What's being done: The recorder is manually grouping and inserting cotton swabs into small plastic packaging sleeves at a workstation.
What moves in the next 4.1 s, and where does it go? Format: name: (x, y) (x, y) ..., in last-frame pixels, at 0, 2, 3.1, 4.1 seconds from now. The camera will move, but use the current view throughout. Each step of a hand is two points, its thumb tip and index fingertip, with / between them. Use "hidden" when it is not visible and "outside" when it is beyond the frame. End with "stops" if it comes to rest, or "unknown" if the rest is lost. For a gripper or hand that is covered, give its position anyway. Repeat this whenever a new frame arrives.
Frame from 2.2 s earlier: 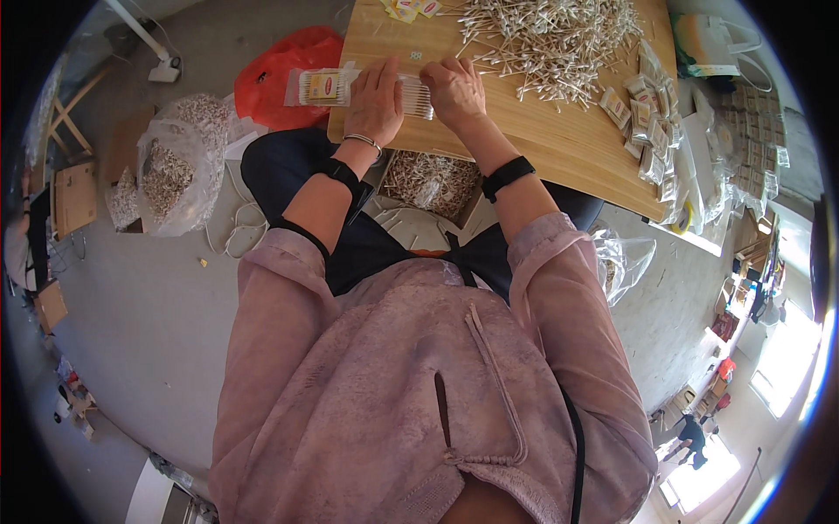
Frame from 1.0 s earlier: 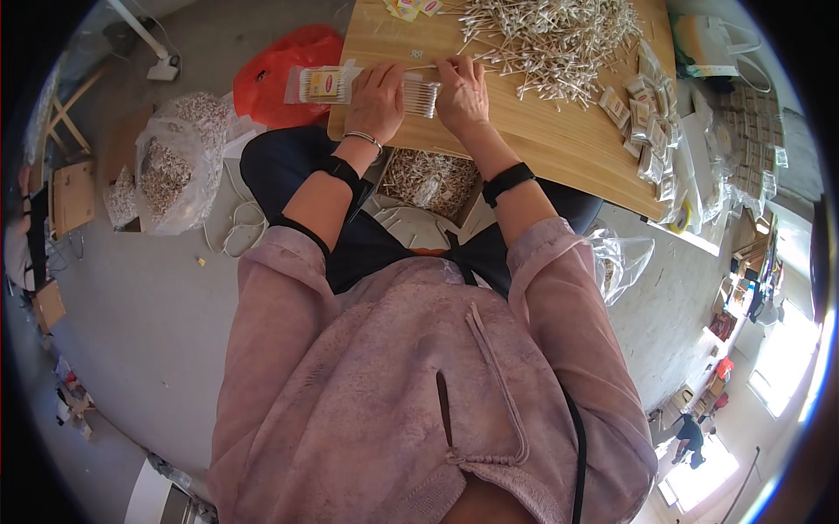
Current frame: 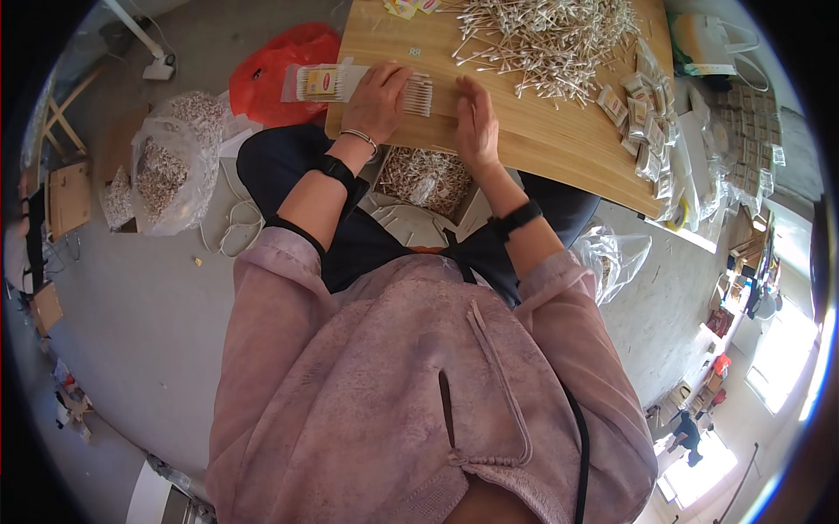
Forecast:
flat row of cotton swabs: (412, 93) (394, 88) (392, 84) (393, 80)
left hand: (403, 86)/(410, 69) (377, 74)/(382, 59) (406, 132)/(399, 102) (413, 119)/(397, 90)
right hand: (459, 102)/(463, 83) (383, 123)/(412, 74) unknown

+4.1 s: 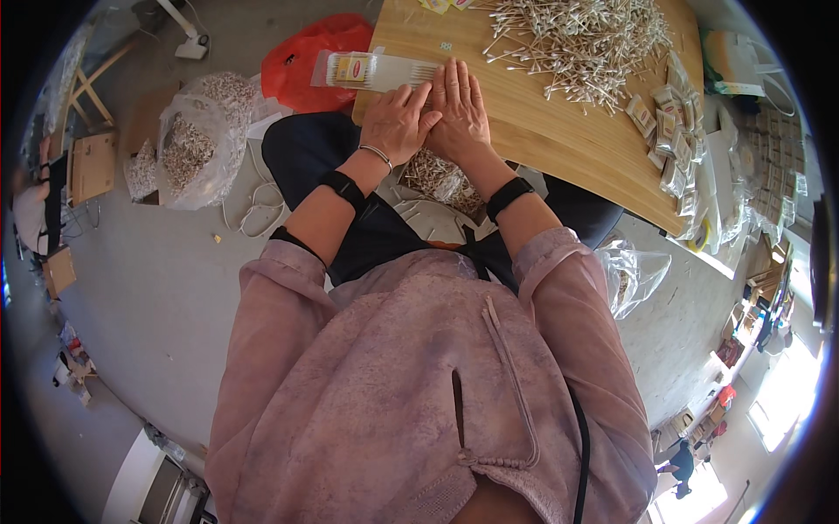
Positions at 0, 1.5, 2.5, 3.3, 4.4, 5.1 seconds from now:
flat row of cotton swabs: (422, 75) (427, 76) (420, 83) (403, 82) (394, 79) (376, 76)
left hand: (440, 114)/(426, 84) (427, 101)/(428, 67) (413, 77)/(406, 47) (388, 59)/(397, 41) (342, 50)/(331, 37) (347, 57)/(349, 44)
right hand: (424, 108)/(443, 66) (411, 116)/(442, 68) (402, 116)/(433, 75) (386, 113)/(416, 73) (382, 108)/(414, 67) (359, 103)/(389, 60)

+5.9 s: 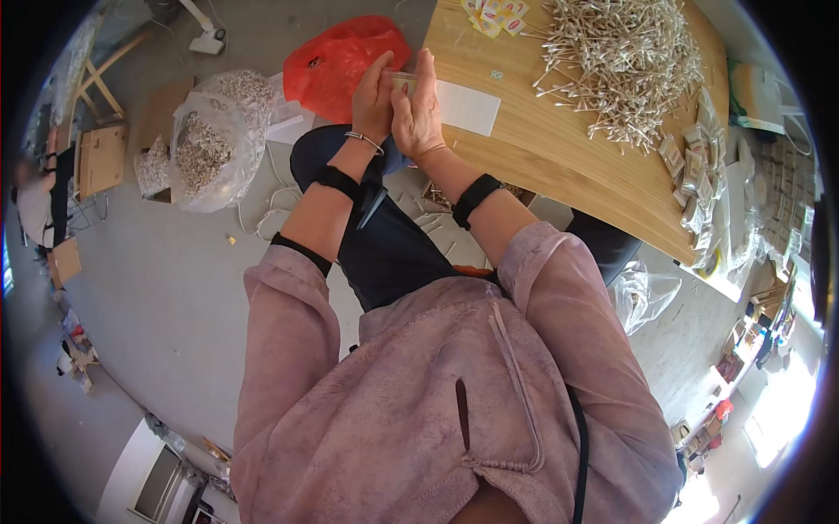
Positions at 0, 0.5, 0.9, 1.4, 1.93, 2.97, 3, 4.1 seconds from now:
left hand: (387, 72)/(391, 56) (456, 115)/(467, 100) (492, 128)/(495, 99) (484, 118)/(489, 85) (474, 119)/(480, 93) (476, 116)/(478, 108) stops
right hand: (398, 95)/(428, 54) (559, 108)/(570, 71) (531, 116)/(528, 96) (558, 120)/(565, 101) (524, 126)/(527, 118) (508, 136)/(511, 128) (510, 138)/(512, 131) (518, 123)/(531, 109)

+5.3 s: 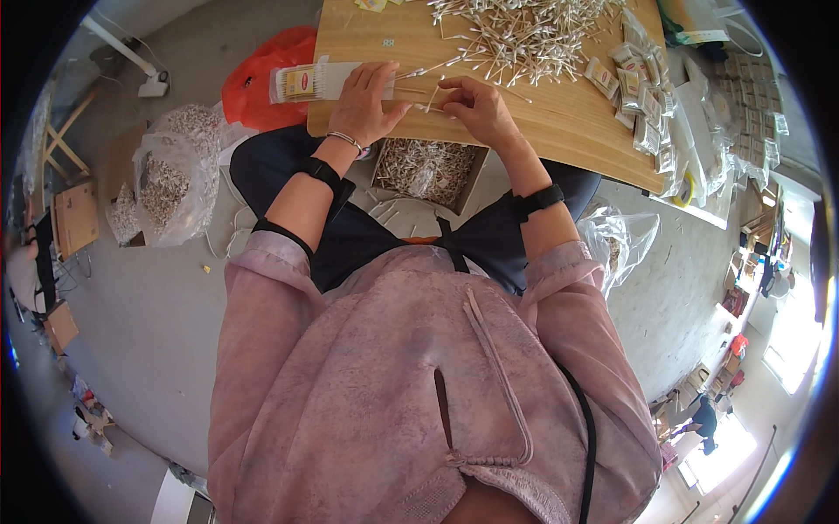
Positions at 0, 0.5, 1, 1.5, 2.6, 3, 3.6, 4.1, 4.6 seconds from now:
small bunch of cotton swabs: (414, 73) (405, 76) (407, 76) (404, 76) (394, 79) (394, 77) (397, 70) (402, 79) (408, 89)
left hand: (405, 104)/(394, 64) (387, 92)/(388, 66) (413, 112)/(398, 80) (389, 88)/(389, 75) (358, 73)/(367, 56) (388, 81)/(384, 65) (390, 82)/(386, 65) (385, 88)/(383, 80) (390, 93)/(393, 76)
right hand: (446, 106)/(440, 85) (450, 112)/(450, 96) (425, 129)/(420, 124) (429, 130)/(416, 123) (414, 86)/(411, 78) (413, 87)/(413, 79) (410, 147)/(413, 141) (458, 67)/(456, 61) (436, 75)/(436, 70)

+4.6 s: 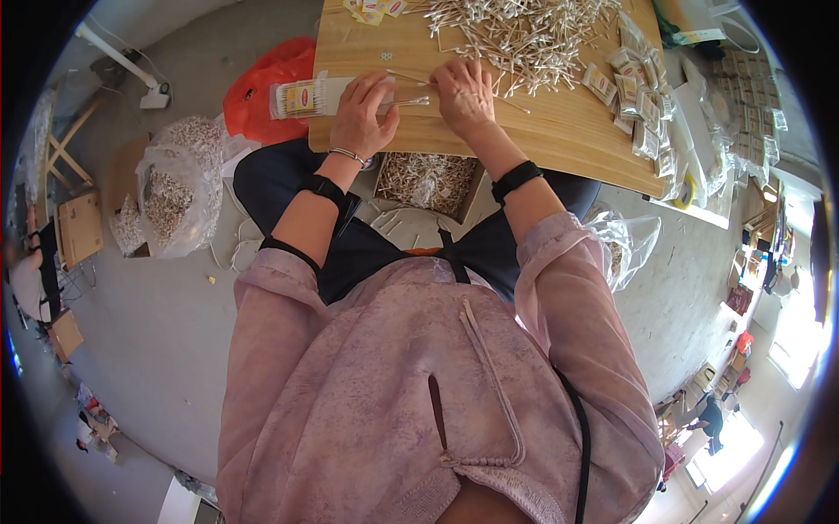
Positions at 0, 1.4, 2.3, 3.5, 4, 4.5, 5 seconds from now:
right hand: (435, 86)/(435, 81) (447, 144)/(442, 133) (442, 164)/(441, 158) (479, 102)/(481, 95) (471, 124)/(473, 119) (473, 111)/(477, 98) (446, 100)/(451, 97)

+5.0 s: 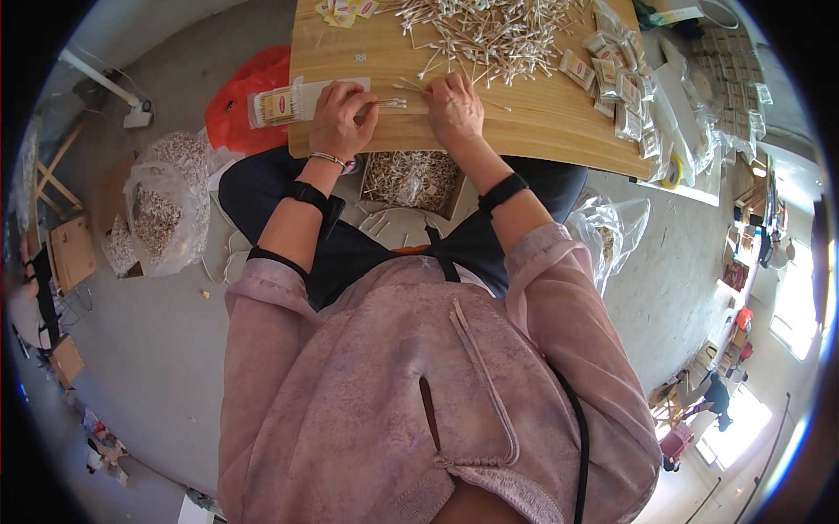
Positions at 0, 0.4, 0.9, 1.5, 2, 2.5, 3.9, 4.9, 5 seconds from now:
right hand: (424, 97)/(428, 94) (414, 97)/(404, 87) (437, 86)/(433, 78) (400, 97)/(395, 89) (427, 85)/(417, 74) (445, 110)/(442, 102) (397, 92)/(404, 84) (432, 79)/(440, 79) (415, 85)/(423, 84)

